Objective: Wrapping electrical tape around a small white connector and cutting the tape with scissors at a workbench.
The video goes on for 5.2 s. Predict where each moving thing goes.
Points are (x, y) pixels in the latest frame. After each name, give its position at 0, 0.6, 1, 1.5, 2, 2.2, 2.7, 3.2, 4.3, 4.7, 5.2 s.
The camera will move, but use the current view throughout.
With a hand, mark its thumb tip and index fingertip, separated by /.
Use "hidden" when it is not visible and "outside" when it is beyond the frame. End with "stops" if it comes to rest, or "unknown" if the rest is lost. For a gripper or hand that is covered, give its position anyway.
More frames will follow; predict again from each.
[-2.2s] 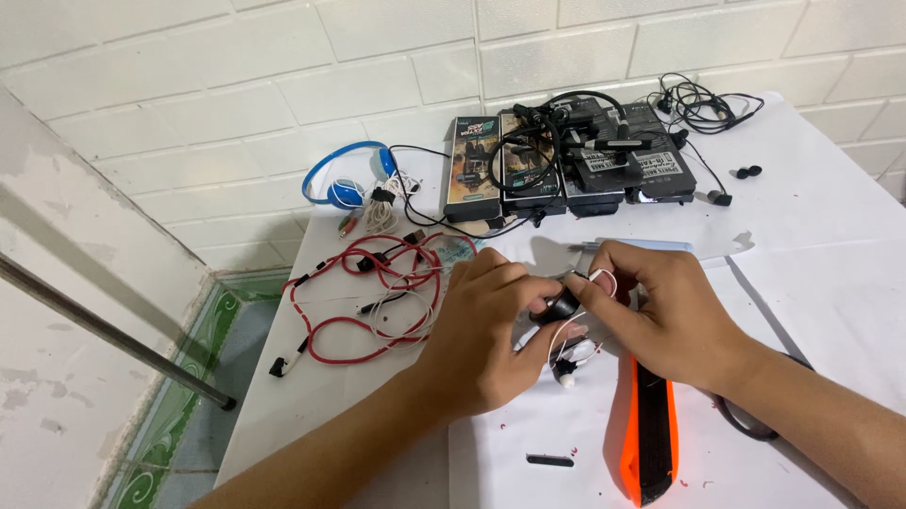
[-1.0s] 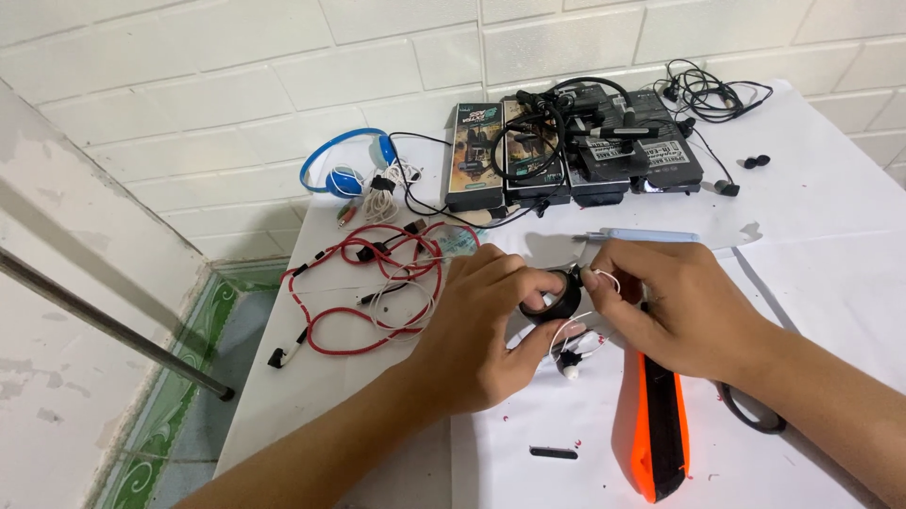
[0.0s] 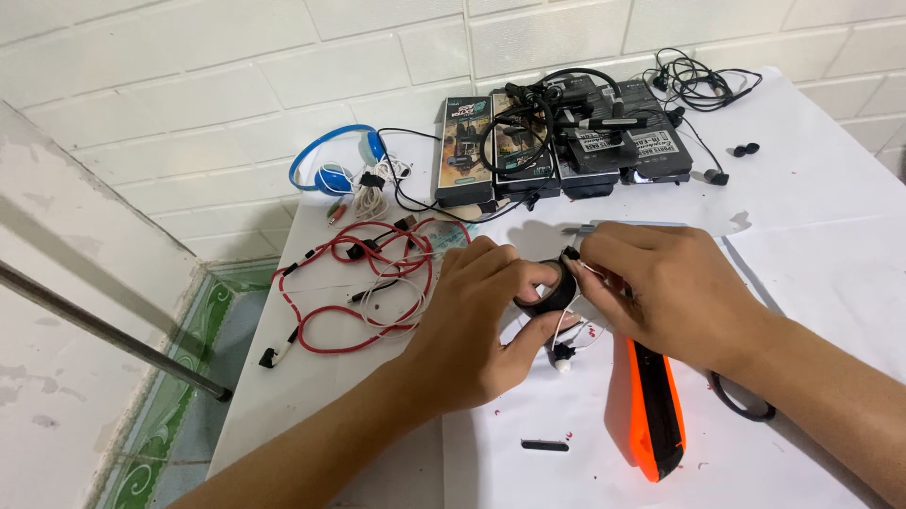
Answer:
white earphone cable with small connector: (571, 256) (558, 249) (572, 258) (575, 262) (576, 262) (570, 261) (568, 262) (569, 264) (567, 280) (569, 282) (576, 283)
left hand: (570, 321)/(550, 289) (553, 313)/(541, 280) (557, 324)/(552, 287) (561, 327)/(555, 291) (554, 330)/(547, 302) (553, 326)/(547, 295) (551, 327)/(543, 296) (552, 325)/(543, 295) (550, 330)/(547, 301) (549, 334)/(546, 305) (548, 342)/(545, 311)
right hand: (580, 268)/(602, 282) (578, 267)/(598, 297) (579, 270)/(565, 257) (577, 269)/(573, 276) (574, 265)/(571, 280) (571, 266)/(562, 261) (571, 272)/(569, 268) (567, 269)/(566, 273) (570, 281)/(571, 285) (575, 280)/(576, 286) (574, 275)/(568, 281)

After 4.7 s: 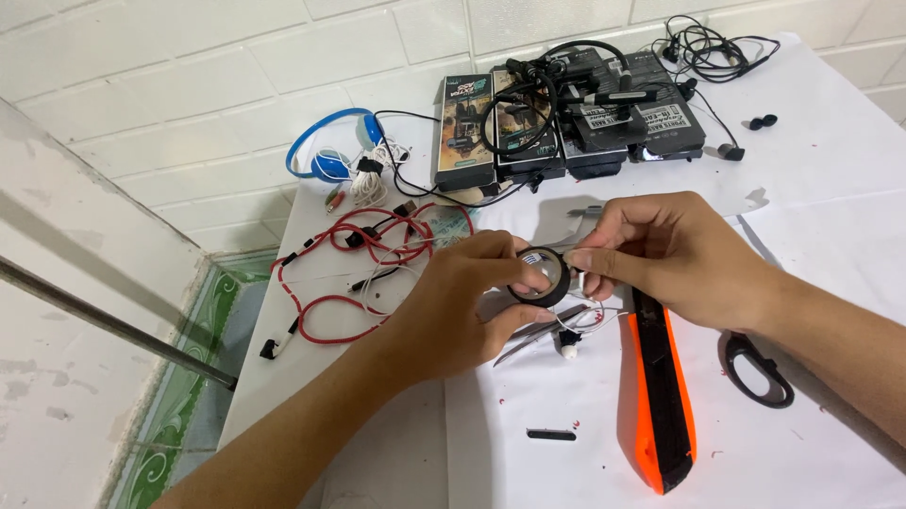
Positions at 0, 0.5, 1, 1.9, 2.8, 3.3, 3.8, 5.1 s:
black electrical tape roll: (538, 276) (538, 283) (541, 285) (532, 298) (518, 295) (539, 310) (529, 297) (512, 283)
white earphone cable with small connector: (573, 264) (581, 266) (582, 263) (566, 287) (544, 260) (539, 258) (534, 251) (522, 239)
black-handled scissors: (742, 345) (742, 345) (742, 345) (742, 345) (742, 345) (742, 345) (749, 334) (646, 274)
left hand: (553, 318)/(549, 289) (551, 327)/(547, 295) (554, 328)/(550, 298) (563, 313)/(555, 271) (558, 276)/(545, 271) (537, 265)/(539, 270) (526, 247)/(530, 261) (512, 241)/(521, 241)
right hand: (579, 263)/(581, 269) (578, 257)/(572, 264) (578, 271)/(574, 277) (566, 286)/(567, 297) (572, 246)/(549, 271) (705, 274)/(721, 273) (752, 363)/(758, 322) (641, 317)/(620, 330)

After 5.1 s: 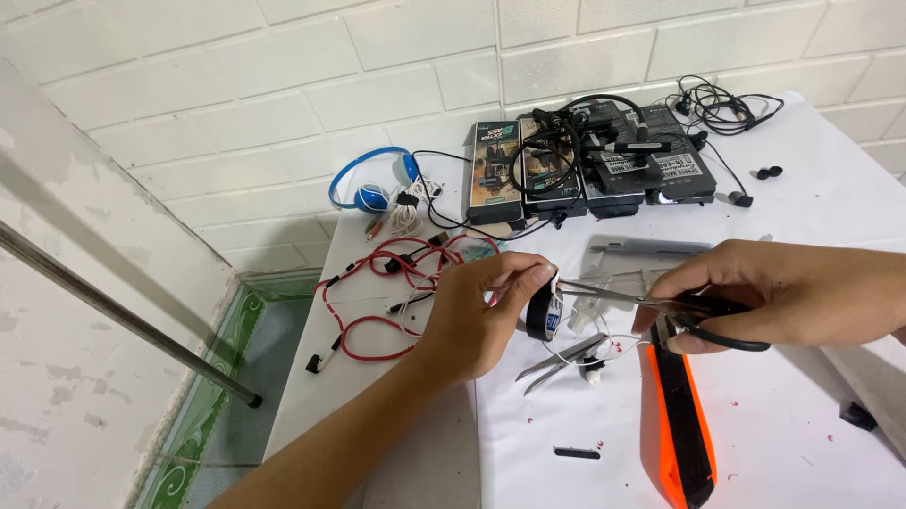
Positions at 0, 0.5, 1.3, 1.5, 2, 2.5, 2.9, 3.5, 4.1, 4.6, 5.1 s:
black electrical tape roll: (544, 311) (553, 316) (546, 318) (551, 319) (550, 325) (558, 323) stops
white earphone cable with small connector: (553, 271) (571, 284) stops
black-handled scissors: (674, 305) (641, 312) (624, 314) (623, 317) (622, 321) (622, 318) (618, 319) (613, 317) (604, 316) stops
left hand: (545, 273)/(552, 273) (560, 285)/(565, 281) (553, 276)/(564, 277) (556, 282)/(567, 281) (557, 285)/(568, 283) (562, 284)/(575, 287) (560, 283)/(576, 288) (560, 282)/(576, 290) (557, 270)/(553, 301) (556, 272)/(560, 282) (561, 272)/(562, 291)
right hand: (662, 346)/(641, 357) (624, 343)/(615, 358) (618, 346)/(571, 345) (615, 349)/(575, 350) (624, 344)/(574, 355) (603, 349)/(640, 367) (607, 356)/(603, 374) (600, 351)/(613, 373) (591, 345)/(629, 357) (587, 342)/(616, 362) (578, 337)/(621, 354)

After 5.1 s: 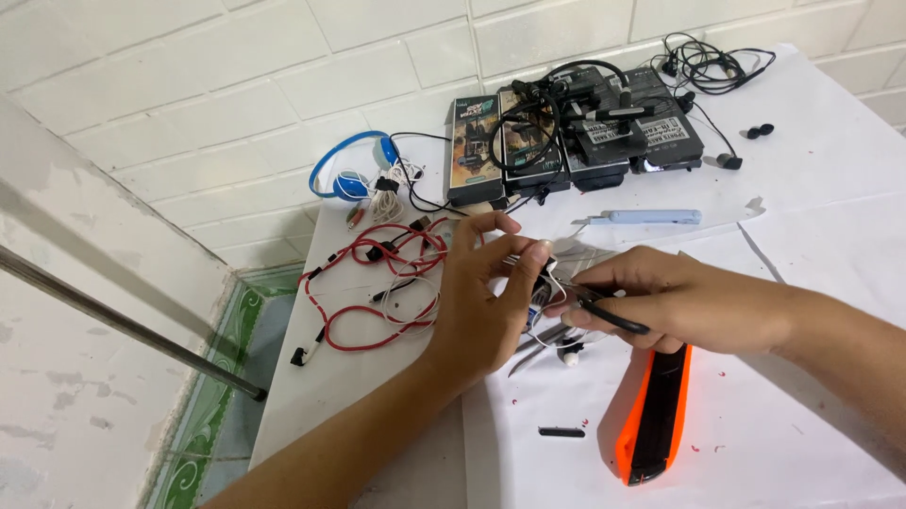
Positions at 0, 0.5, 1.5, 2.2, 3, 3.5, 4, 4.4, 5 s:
black electrical tape roll: (538, 300) (542, 295) (517, 305) (526, 304) (532, 318) (531, 340) stops
white earphone cable with small connector: (549, 263) (553, 268) (531, 259) (555, 265) (567, 266) (565, 273) stops
black-handled scissors: (580, 296) (578, 298) (627, 260) (609, 279) stops
left hand: (540, 250)/(543, 270) (543, 255)/(555, 255) (521, 249)/(532, 259) (543, 259)/(556, 261) (572, 287)/(563, 253) (565, 285)/(560, 269) (560, 278)/(564, 269) (569, 285)/(566, 250) (561, 283)/(563, 272)
right hand: (562, 316)/(606, 330) (561, 309)/(608, 327) (657, 297)/(632, 254) (571, 298)/(558, 269) (578, 277)/(577, 268) (579, 289)/(574, 270) (568, 291)/(561, 265) (572, 292)/(571, 279) (558, 301)/(563, 284)

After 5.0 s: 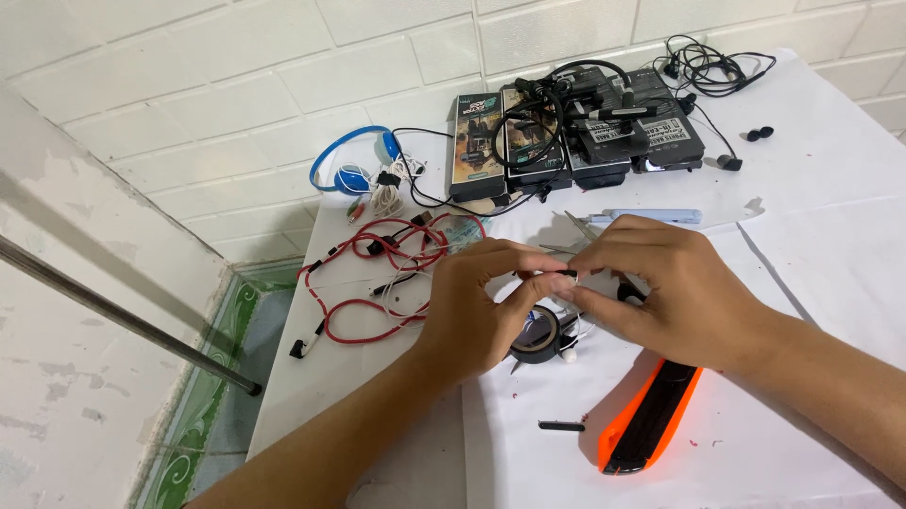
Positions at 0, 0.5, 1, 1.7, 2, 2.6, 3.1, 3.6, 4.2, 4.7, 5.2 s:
left hand: (564, 278)/(566, 267) (566, 278)/(561, 272) (587, 302)/(577, 263) (564, 276)/(568, 264) (558, 277)/(568, 268) (579, 300)/(584, 277) (555, 280)/(573, 268) stops
right hand: (561, 296)/(566, 280) (560, 296)/(567, 293) (578, 284)/(571, 274) (581, 291)/(555, 257) (576, 294)/(552, 268) (571, 306)/(592, 310) (567, 303)/(562, 297) (566, 300)/(564, 294) (567, 290)/(606, 310) (575, 291)/(584, 312) (569, 295)/(595, 315)

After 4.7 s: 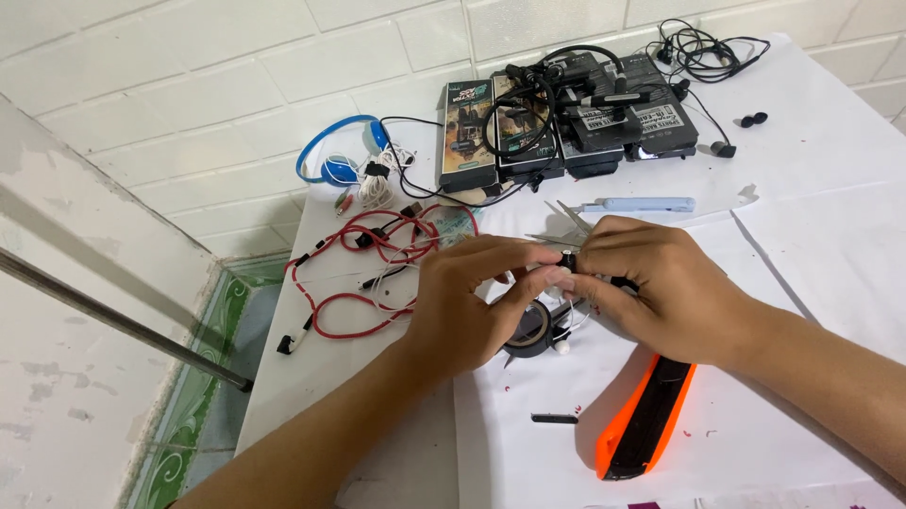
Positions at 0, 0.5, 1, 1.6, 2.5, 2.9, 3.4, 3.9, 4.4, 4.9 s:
right hand: (567, 282)/(576, 303) (561, 285)/(588, 305) (558, 287)/(588, 305) (559, 284)/(607, 309) (561, 281)/(591, 305) (561, 281)/(594, 305) (559, 287)/(599, 308) (559, 283)/(590, 308) (559, 286)/(580, 309) (559, 287)/(578, 306)

